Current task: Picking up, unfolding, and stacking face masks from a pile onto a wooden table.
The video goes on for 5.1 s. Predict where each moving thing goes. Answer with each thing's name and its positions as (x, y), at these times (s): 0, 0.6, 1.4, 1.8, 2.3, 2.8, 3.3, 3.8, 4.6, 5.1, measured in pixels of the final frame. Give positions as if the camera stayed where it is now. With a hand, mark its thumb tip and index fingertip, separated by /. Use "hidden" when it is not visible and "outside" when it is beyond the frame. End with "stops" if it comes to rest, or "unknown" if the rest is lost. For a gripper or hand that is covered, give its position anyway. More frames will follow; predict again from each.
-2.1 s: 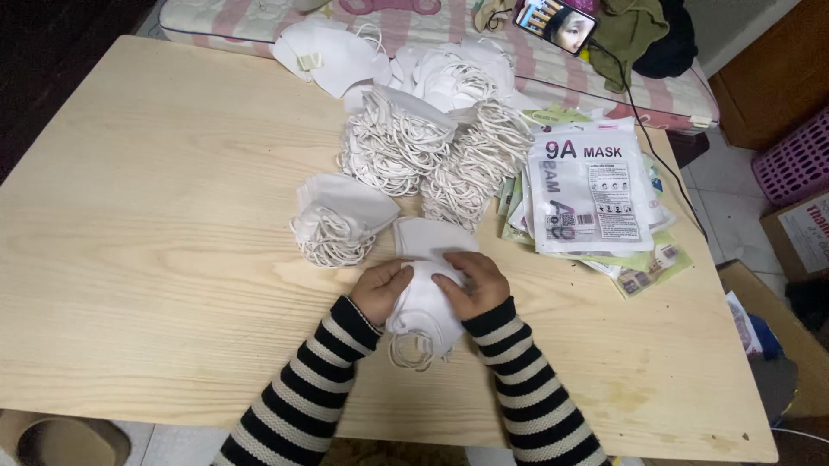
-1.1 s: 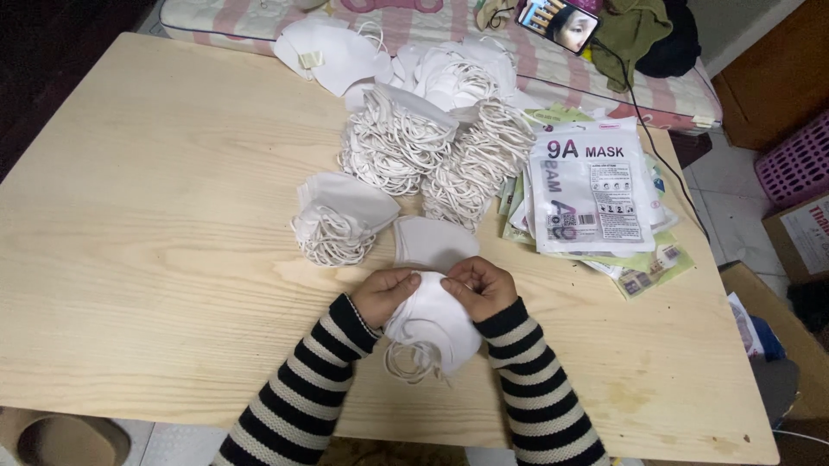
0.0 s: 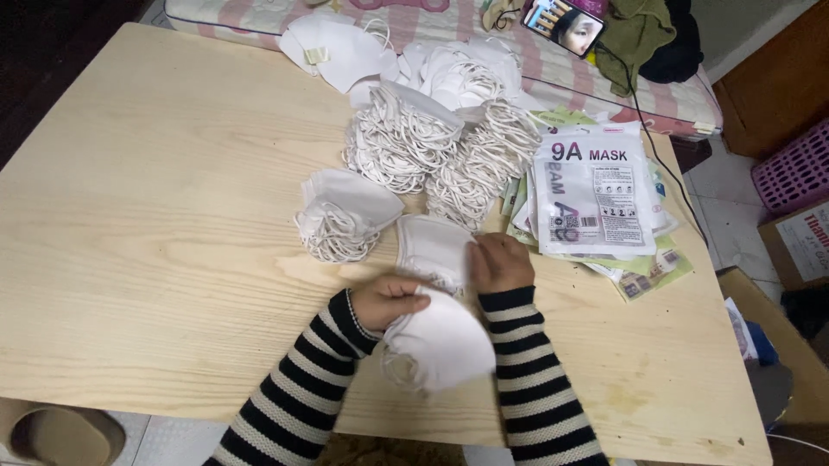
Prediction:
stack of white face masks: (438, 342) (433, 290) (431, 295) (435, 377) (434, 375) (438, 317) stops
small pile of white face masks: (433, 251) (433, 251) (433, 251) (431, 252) (454, 234) (458, 235) (455, 239) stops
left hand: (430, 295)/(445, 290) (408, 250)/(416, 254) (414, 256)/(423, 257) (432, 328)/(450, 325) (430, 328)/(453, 323) (426, 278)/(435, 279) (425, 275)/(435, 275) stops
right hand: (473, 248)/(478, 238) (486, 260)/(489, 255) (467, 258)/(469, 264) (441, 259)/(469, 228) (486, 242)/(497, 233) (494, 240)/(499, 228) (483, 244)/(506, 223) (474, 251)/(494, 236) (482, 248)/(488, 246) (488, 248)/(497, 247)

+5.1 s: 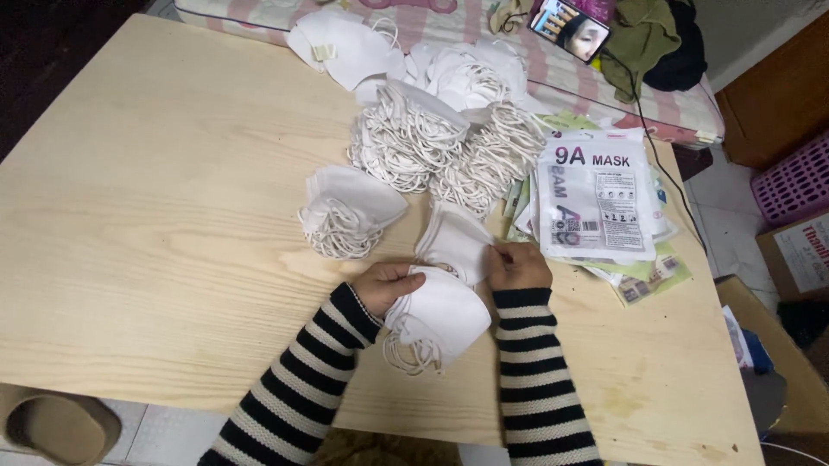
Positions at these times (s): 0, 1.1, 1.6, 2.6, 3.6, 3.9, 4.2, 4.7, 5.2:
stack of white face masks: (437, 316) (429, 309) (434, 301) (432, 298) (439, 303) (444, 351) (440, 316) stops
left hand: (433, 272)/(441, 272) (421, 266)/(427, 269) (418, 252)/(425, 263) (418, 249)/(429, 260) (426, 269)/(434, 265) (440, 313)/(451, 306) (427, 286)/(436, 277) (429, 282)/(432, 267) (430, 280)/(434, 270)
right hand: (491, 250)/(499, 249) (521, 248)/(528, 250) (473, 268)/(479, 269) (460, 269)/(465, 265) (471, 259)/(473, 256) (463, 261)/(498, 226) (489, 241)/(498, 232) (489, 238)/(499, 229) (481, 246)/(494, 235)

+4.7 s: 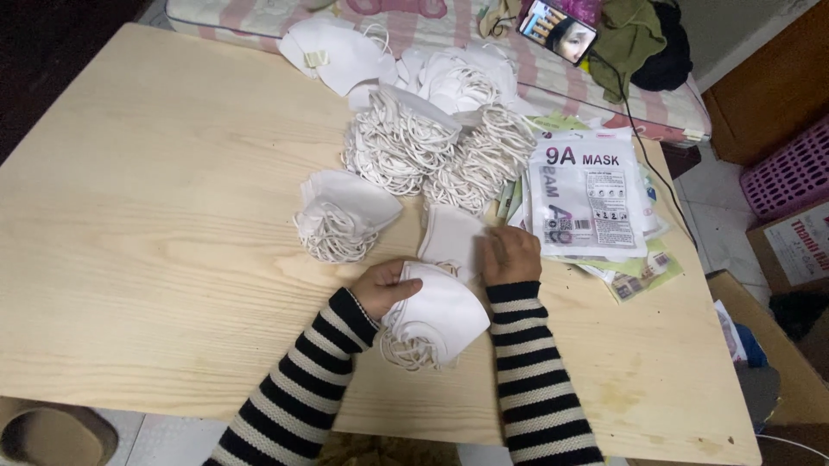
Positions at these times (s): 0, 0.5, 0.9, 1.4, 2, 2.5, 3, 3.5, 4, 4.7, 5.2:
stack of white face masks: (434, 313) (435, 314) (434, 315) (432, 312) (431, 294) (438, 320) (434, 328) (429, 305) (432, 296) (432, 295) (423, 298)
small pile of white face masks: (452, 239) (450, 242) (446, 241) (445, 243) (453, 233) (451, 243) (455, 238) (453, 227) (453, 227) (454, 233) (457, 271)
left hand: (424, 282)/(427, 267) (425, 280)/(430, 270) (427, 280)/(430, 272) (424, 279)/(428, 271) (408, 257)/(417, 255) (429, 286)/(435, 275) (426, 295)/(435, 284) (416, 270)/(422, 260) (416, 261)/(421, 258) (410, 273)/(409, 230) (401, 266)/(413, 256)
right hand: (483, 238)/(492, 229) (475, 246)/(488, 234) (471, 251)/(479, 240) (472, 252)/(483, 245) (465, 276)/(474, 269) (469, 253)/(489, 235) (490, 235)/(494, 234) (536, 240)/(546, 239) (468, 271)/(472, 268) (479, 242)/(488, 236) (477, 256)/(482, 250)

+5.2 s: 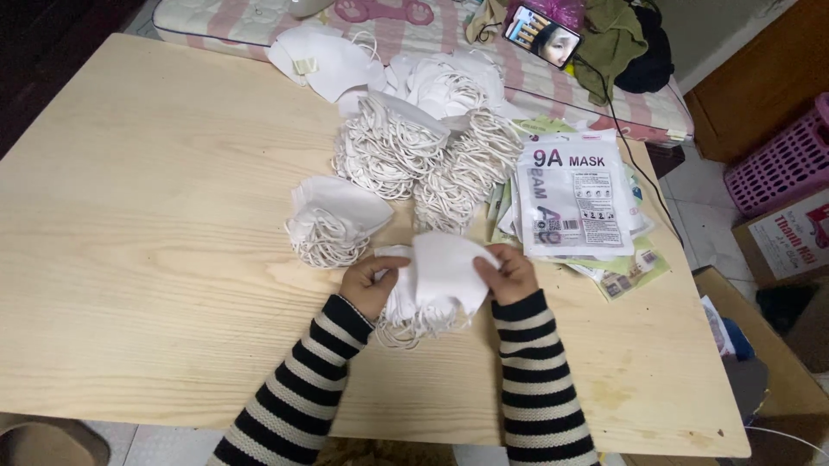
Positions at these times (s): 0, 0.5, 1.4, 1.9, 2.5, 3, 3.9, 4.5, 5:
stack of white face masks: (417, 300) (426, 294) (414, 317) (427, 306) (420, 289) (424, 279) (411, 255) hidden hidden
bunch of white face masks: hidden hidden (341, 215) (442, 216) (520, 316) (518, 318) (538, 314) (513, 314) (512, 315)
stack of white face masks: hidden hidden hidden hidden hidden hidden (428, 299) (420, 279) (417, 284)
left hand: (395, 270)/(407, 259) (404, 267)/(401, 273) (409, 270)/(411, 279) (407, 267)/(407, 272) (395, 263)/(395, 262) (407, 253)/(409, 243) (406, 262)/(423, 260) (381, 250)/(387, 246) (384, 255)/(388, 260)
right hand: (470, 258)/(475, 252) (450, 235)/(456, 230) (358, 218)/(380, 181) (457, 226)/(479, 208) (537, 317)/(563, 293) (534, 303)/(544, 295) (449, 277)/(456, 270) (514, 304)/(533, 274) (520, 306)/(534, 286)

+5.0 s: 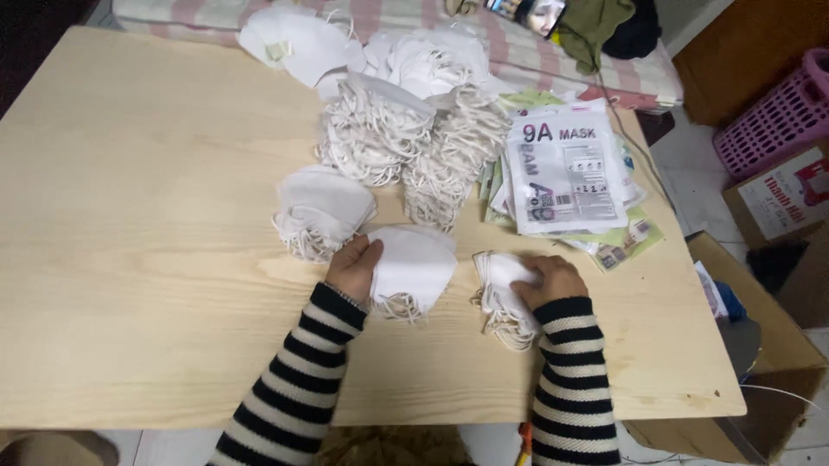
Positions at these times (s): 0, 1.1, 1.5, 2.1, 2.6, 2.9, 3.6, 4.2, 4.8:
stack of white face masks: hidden hidden (413, 262) (424, 250) (434, 219) (441, 218) stops
bunch of white face masks: (508, 295) (512, 295) (512, 295) (512, 295) (512, 295) (512, 295) (504, 300) (508, 298) (530, 286)
stack of white face masks: (411, 269) (409, 265) (357, 243) (370, 249) (405, 278) (412, 283) (412, 280) (413, 280) (419, 287)
left hand: (375, 243)/(379, 247) (377, 242)/(383, 244) (316, 216)/(326, 200) (323, 220)/(332, 204) (383, 246)/(390, 239) (390, 247)/(403, 242) (388, 246)/(399, 241) (391, 243)/(401, 241) (396, 247)/(409, 244)
right hand: (516, 284)/(529, 263) (453, 230)/(453, 228) (417, 264)/(437, 225) (422, 259)/(434, 224) (456, 237)/(475, 201) (508, 281)/(523, 257) (524, 284)/(532, 269) (530, 278)/(539, 272) (436, 272)/(444, 257)

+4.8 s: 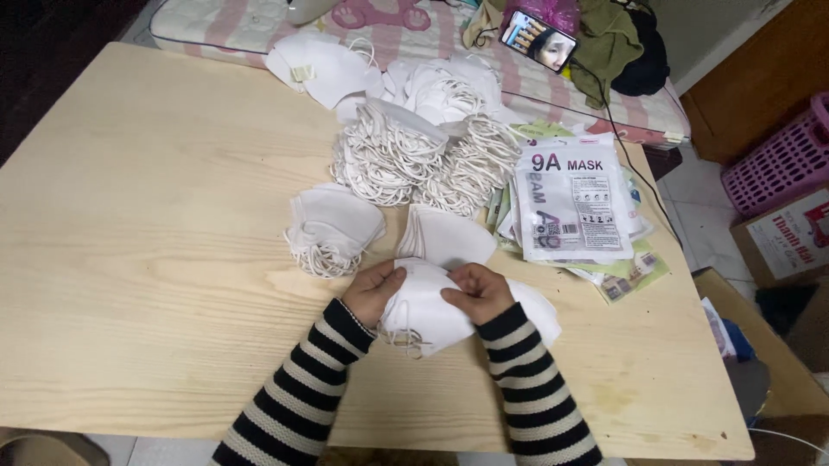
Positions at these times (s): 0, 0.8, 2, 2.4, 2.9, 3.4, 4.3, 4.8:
bunch of white face masks: (535, 312) (510, 323) (527, 309) (510, 317) (514, 318) (533, 311) (510, 315) (518, 313)
left hand: (404, 266)/(417, 264) (398, 263)/(410, 257) (417, 277)/(425, 272) (405, 266)/(413, 259) stops
right hand: (442, 293)/(450, 279) (514, 313)/(529, 285) (427, 299)/(437, 285) (519, 309)/(537, 279) (522, 301)/(533, 293) (444, 290)/(454, 280) (521, 314)/(535, 286) (541, 297)/(546, 291)

